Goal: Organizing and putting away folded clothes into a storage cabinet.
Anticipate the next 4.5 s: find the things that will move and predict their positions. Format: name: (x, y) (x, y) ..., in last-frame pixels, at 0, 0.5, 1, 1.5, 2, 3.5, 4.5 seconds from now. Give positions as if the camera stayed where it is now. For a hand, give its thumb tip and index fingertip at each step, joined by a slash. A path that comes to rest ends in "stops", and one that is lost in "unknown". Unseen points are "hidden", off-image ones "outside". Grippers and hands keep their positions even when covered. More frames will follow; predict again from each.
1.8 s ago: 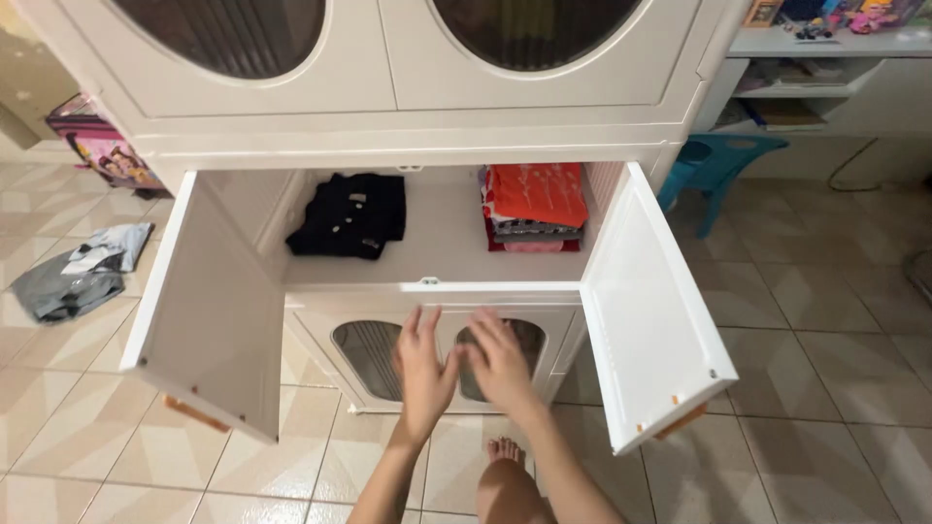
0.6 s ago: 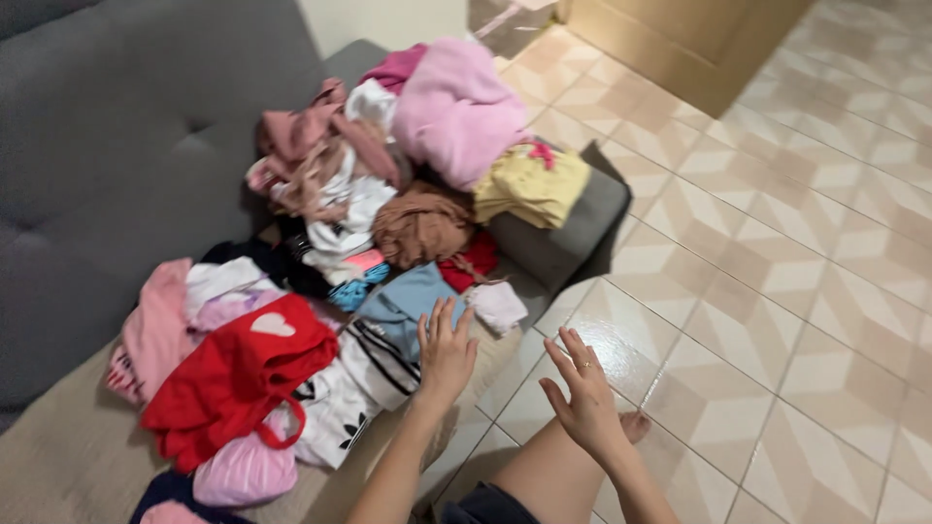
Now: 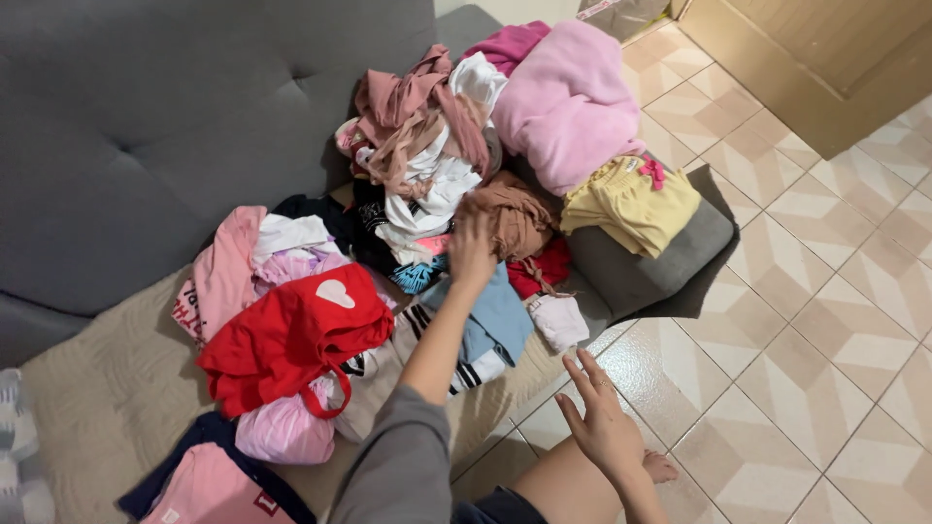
black shirt with blue butterfly print: (414, 272) (414, 272) (414, 272) (414, 272) (396, 236) outside outside
white shirt with neon pink print: (418, 243) (441, 242) (403, 195) (409, 207) (419, 245) stops
left hand: (494, 255)/(482, 212) (445, 248)/(447, 234) (403, 201)/(405, 194) (394, 210)/(393, 201) (407, 241)/(404, 226) outside outside
right hand: (558, 397)/(566, 357) (537, 389)/(543, 348) (545, 388)/(550, 351) (528, 386)/(532, 348) (520, 392)/(528, 354) outside outside

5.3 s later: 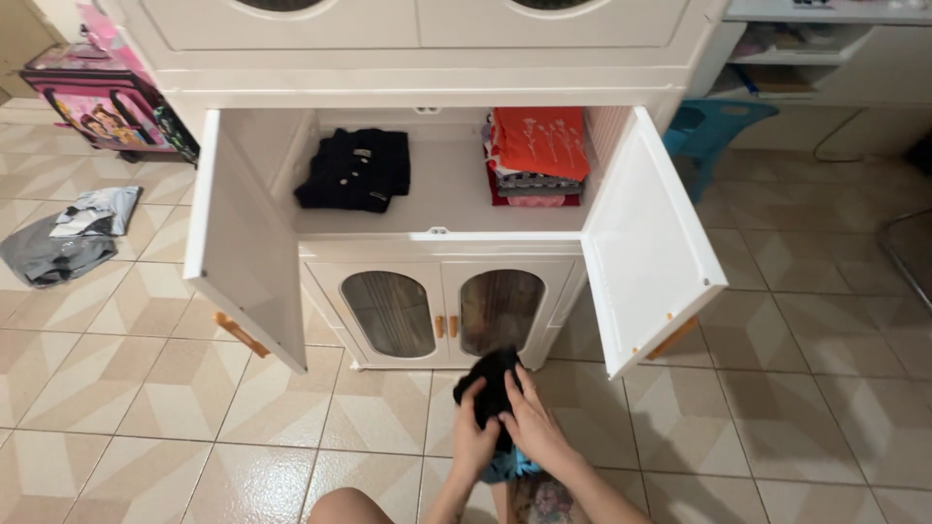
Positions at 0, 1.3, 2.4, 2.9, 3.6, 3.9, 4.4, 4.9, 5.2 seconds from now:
black shirt with blue butterfly print: (495, 408) (447, 156) hidden hidden hidden hidden hidden (417, 177) (417, 177)
light blue shirt: outside outside outside outside outside outside outside (363, 516) (390, 325)
left hand: (492, 418)/(480, 379) (430, 193)/(420, 172) outside outside outside outside outside (355, 520)/(360, 504) (360, 322)/(369, 298)
right hand: (504, 418)/(510, 372) (463, 212)/(461, 195) outside outside outside outside outside (375, 522)/(353, 506) (429, 378)/(416, 357)

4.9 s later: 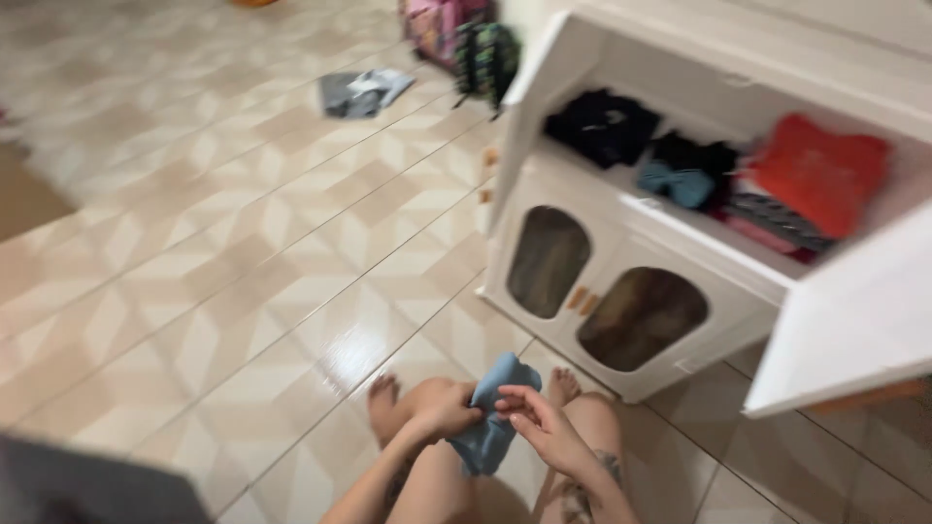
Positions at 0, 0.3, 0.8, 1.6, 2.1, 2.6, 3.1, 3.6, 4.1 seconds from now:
light blue shirt: (492, 412) (595, 285) (707, 135) (693, 152) (700, 157) (700, 157) hidden hidden hidden
left hand: (481, 411)/(487, 404) (575, 266)/(591, 253) (687, 143)/(710, 132) (673, 183)/(709, 175) (617, 259)/(655, 233) (411, 378)/(412, 338) outside outside outside
right hand: (511, 419)/(498, 395) (624, 341)/(618, 319) (650, 300)/(644, 288) (658, 312)/(650, 299) (625, 333)/(612, 314) (450, 405)/(430, 387) outside outside outside

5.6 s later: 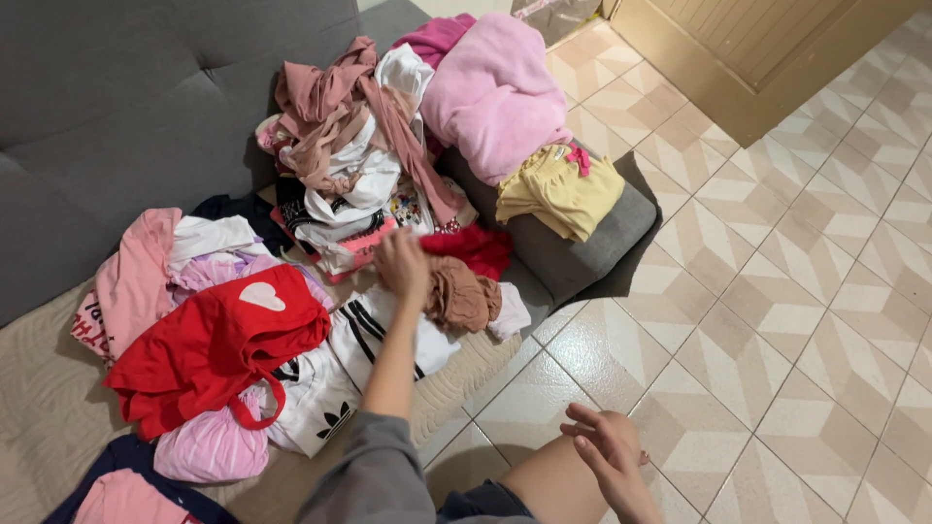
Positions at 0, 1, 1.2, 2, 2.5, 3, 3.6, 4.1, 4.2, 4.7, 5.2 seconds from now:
white shirt with neon pink print: (358, 245) (364, 210) (385, 256) (235, 338) (249, 359) stops
red and white striped garment: hidden (374, 258) (374, 258) (374, 258) (374, 257) (415, 238) (629, 428) outside outside outside hidden
left hand: (414, 238)/(409, 229) (354, 206)/(355, 192) (388, 256)/(392, 246) (335, 345)/(332, 317) (373, 258)/(371, 248) (404, 234)/(403, 234) (613, 380)/(628, 378) outside outside outside unknown
right hand: (577, 441)/(573, 410) (580, 435)/(572, 403) (580, 454)/(574, 419) (553, 441)/(546, 407) (558, 447)/(552, 413) (560, 434)/(560, 394) (609, 438)/(680, 394) outside outside outside outside

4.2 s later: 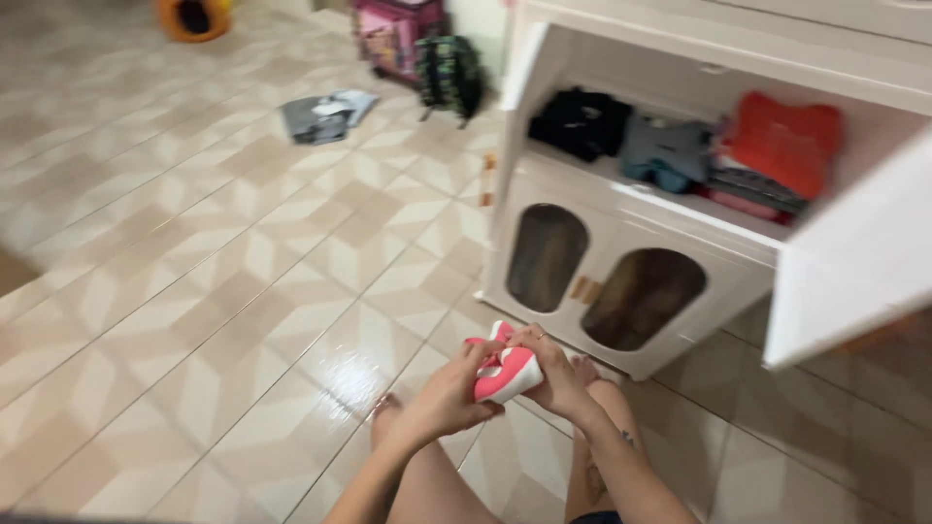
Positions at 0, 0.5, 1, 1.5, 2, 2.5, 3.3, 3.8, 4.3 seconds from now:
red and white striped garment: (505, 365) (639, 272) (708, 98) (800, 128) (790, 122) stops
left hand: (495, 405)/(501, 355) (615, 263)/(614, 264) (762, 117)/(773, 97) (793, 150)/(819, 137) (635, 246)/(658, 217) (377, 390)/(362, 350) outside outside outside
right hand: (506, 385)/(506, 351) (667, 279)/(706, 240) (714, 257)/(739, 236) (711, 263)/(729, 244) (644, 279)/(650, 255) (419, 388)/(399, 348) outside outside outside

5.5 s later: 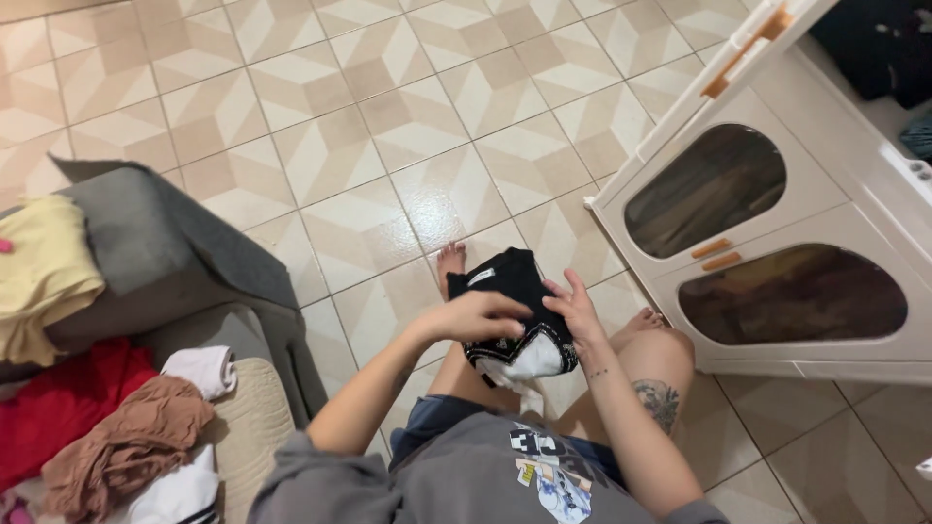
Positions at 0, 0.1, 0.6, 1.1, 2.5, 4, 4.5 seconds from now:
black and white top with lettering: (510, 317) (515, 318) (627, 334) outside outside outside outside
left hand: (517, 333)/(524, 316) (484, 290)/(468, 268) (610, 329)/(601, 288) outside outside outside outside
right hand: (547, 298)/(565, 272) (553, 306)/(576, 274) (648, 341)/(681, 301) outside outside outside outside

